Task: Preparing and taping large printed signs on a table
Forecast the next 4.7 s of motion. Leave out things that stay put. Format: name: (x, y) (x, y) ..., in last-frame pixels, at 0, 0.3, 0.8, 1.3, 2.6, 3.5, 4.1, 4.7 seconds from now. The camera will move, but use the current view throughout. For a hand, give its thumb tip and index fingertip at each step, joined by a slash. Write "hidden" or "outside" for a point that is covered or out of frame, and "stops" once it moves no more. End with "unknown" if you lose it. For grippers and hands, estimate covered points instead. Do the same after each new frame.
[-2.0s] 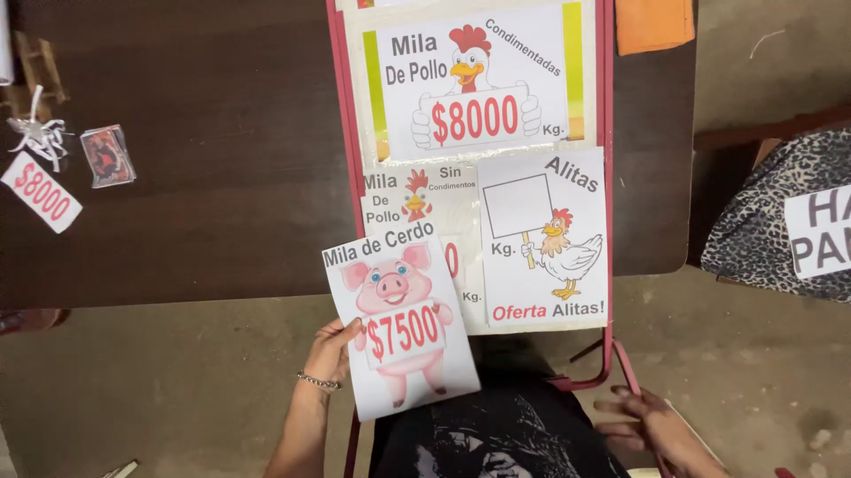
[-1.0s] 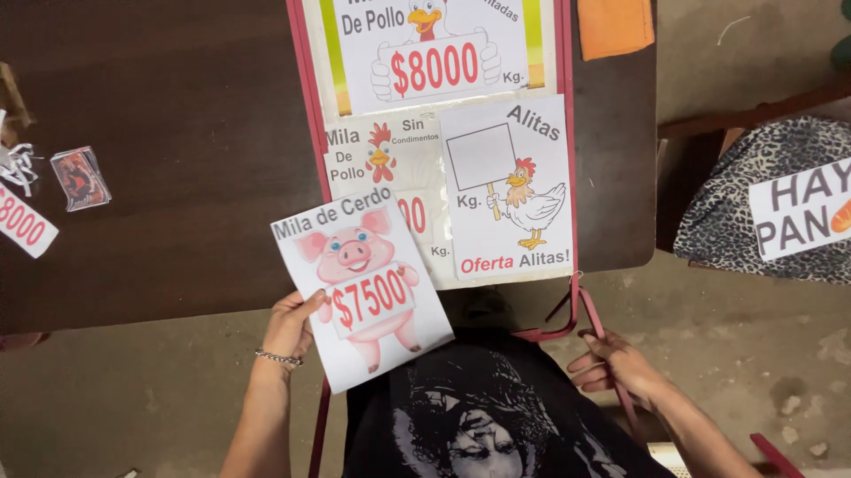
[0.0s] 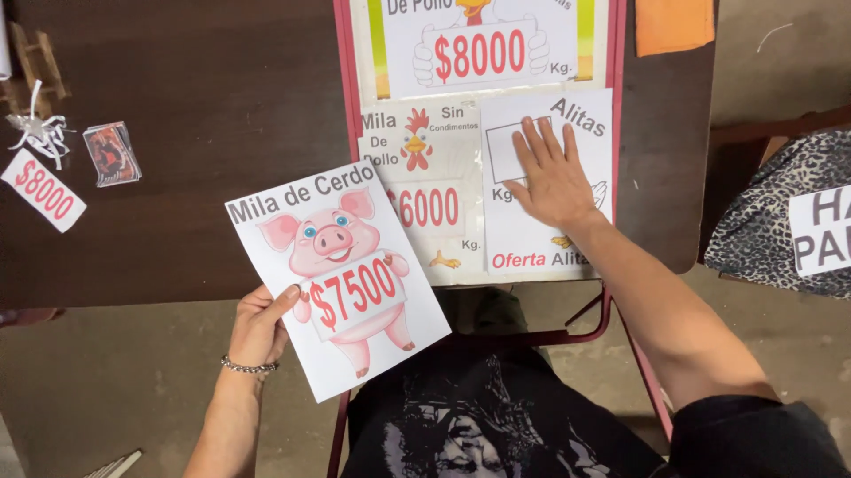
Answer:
Mila de Cerdo pig sign: (338, 279) (337, 274) (328, 270) (353, 260) (441, 196) (423, 191) (415, 184) (414, 184)
left hand: (298, 288)/(301, 287) (296, 285)/(300, 284) (289, 280)/(295, 278) (327, 277)/(329, 272) (412, 202)/(414, 204) (394, 202)/(389, 206) (383, 193)/(379, 198) (382, 193)/(380, 196)
right hand: (502, 181)/(514, 134) (490, 246)/(495, 198) (501, 323)/(529, 270) (517, 180)/(554, 135) (536, 247)/(590, 217) (473, 200)/(490, 156) (448, 170)/(458, 125) (444, 161)/(455, 116)

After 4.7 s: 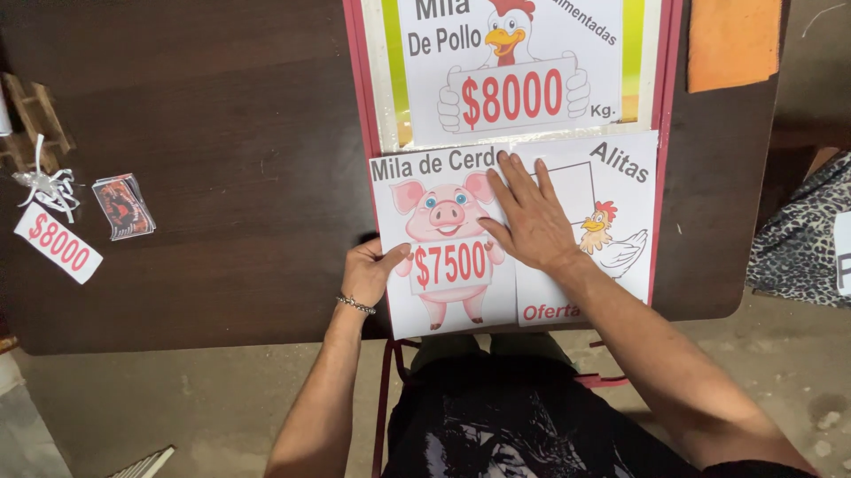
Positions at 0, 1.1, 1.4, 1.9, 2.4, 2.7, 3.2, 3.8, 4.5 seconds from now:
left hand: (410, 248)/(408, 250) (410, 250)/(407, 254) (408, 248)/(407, 253) (410, 248)/(407, 252) (393, 230)/(392, 246) (393, 228)/(393, 241) (420, 235)/(412, 253) (387, 205)/(381, 205) (400, 199)/(396, 184)

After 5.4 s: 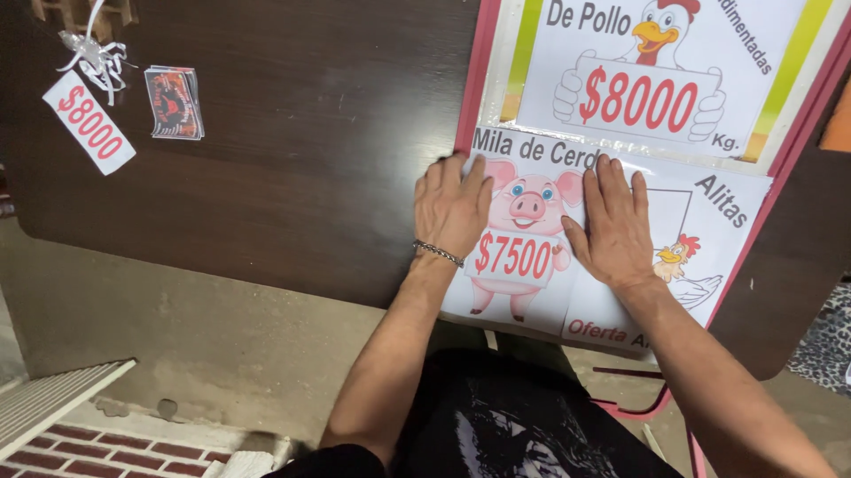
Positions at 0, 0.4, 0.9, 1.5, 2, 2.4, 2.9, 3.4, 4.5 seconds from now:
left hand: (491, 181)/(483, 158) (562, 209)/(511, 143) (565, 203)/(499, 139) (474, 223)/(438, 198) (465, 231)/(441, 211) (457, 224)/(445, 215) (459, 226)/(445, 221) stops
right hand: (561, 218)/(588, 172) (560, 218)/(587, 170) (559, 218)/(586, 171) (618, 209)/(639, 180) (574, 219)/(577, 224) (595, 188)/(598, 207) (596, 178)/(595, 187) stops

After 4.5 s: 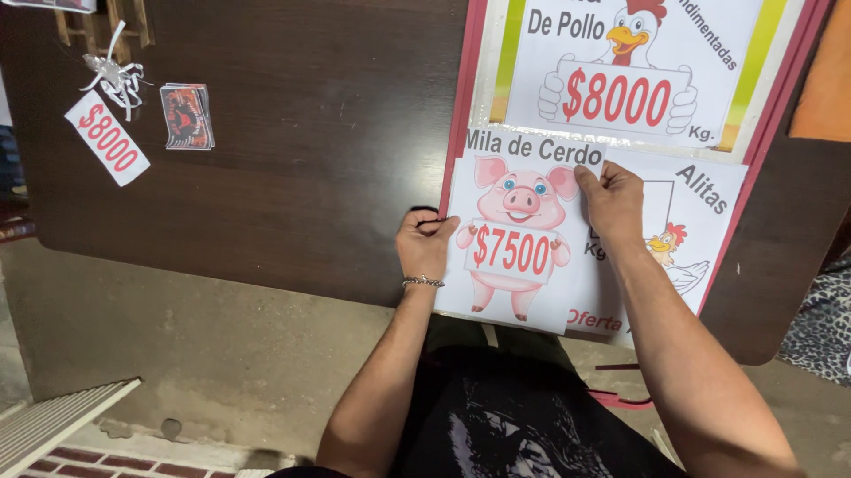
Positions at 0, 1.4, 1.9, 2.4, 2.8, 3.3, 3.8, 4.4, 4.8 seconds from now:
Mila de Cerdo pig sign: (516, 228) (516, 228) (517, 227) (520, 225) (531, 219) (527, 219) stops
left hand: (458, 221)/(438, 219) (455, 222)/(433, 217) (456, 221)/(434, 217) (445, 228)/(423, 229) (577, 194)/(581, 162) (532, 150)/(519, 123) (526, 151)/(515, 131) (529, 150)/(530, 139) (566, 192)/(563, 155)
right hand: (584, 175)/(584, 184) (595, 198)/(599, 188) (595, 197)/(598, 189) (596, 198)/(600, 192) (593, 195)/(599, 188) stops

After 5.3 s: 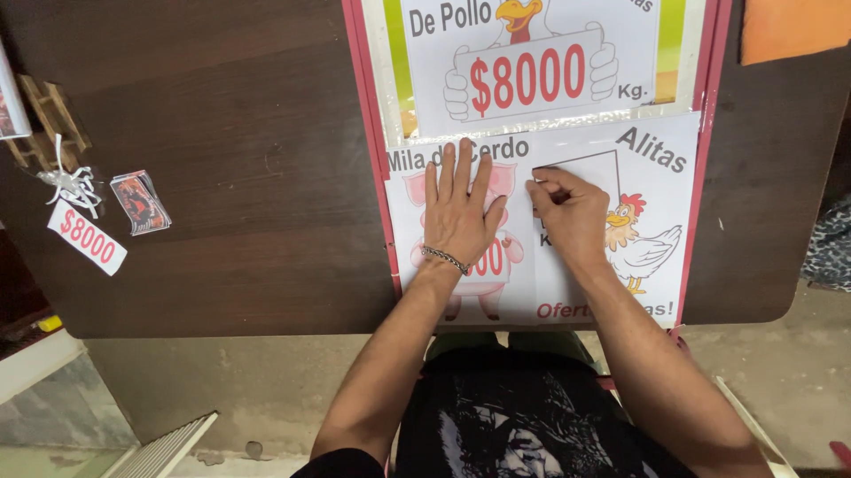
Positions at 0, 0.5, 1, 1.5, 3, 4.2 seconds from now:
left hand: (505, 195)/(488, 154) (505, 195)/(487, 154) (506, 195)/(489, 154) (505, 194)/(488, 153) (421, 270)/(439, 201) (481, 226)/(448, 165)
right hand: (532, 186)/(536, 173) (532, 187)/(536, 173) (532, 187)/(536, 174) (535, 186)/(540, 173) (498, 213)/(501, 154) (500, 209)/(506, 150)

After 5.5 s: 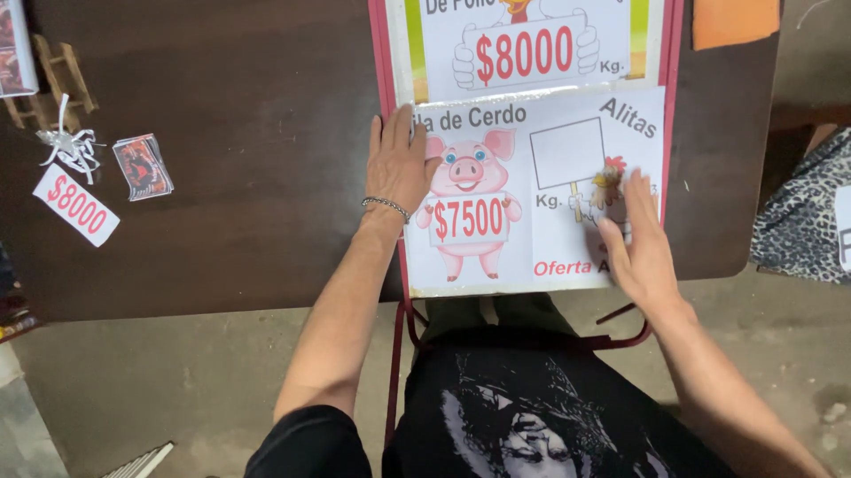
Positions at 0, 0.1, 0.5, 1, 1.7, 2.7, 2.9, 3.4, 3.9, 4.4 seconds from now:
left hand: (439, 159)/(421, 125) (447, 167)/(433, 131) (514, 251)/(526, 213) (527, 262)/(530, 209) (524, 249)/(523, 204) (408, 197)/(395, 188) (405, 197)/(392, 190) stops
right hand: (601, 225)/(628, 179) (604, 255)/(632, 211) (578, 312)/(595, 272) (586, 311)/(601, 277) (522, 205)/(514, 178) (487, 180)/(493, 135) stops

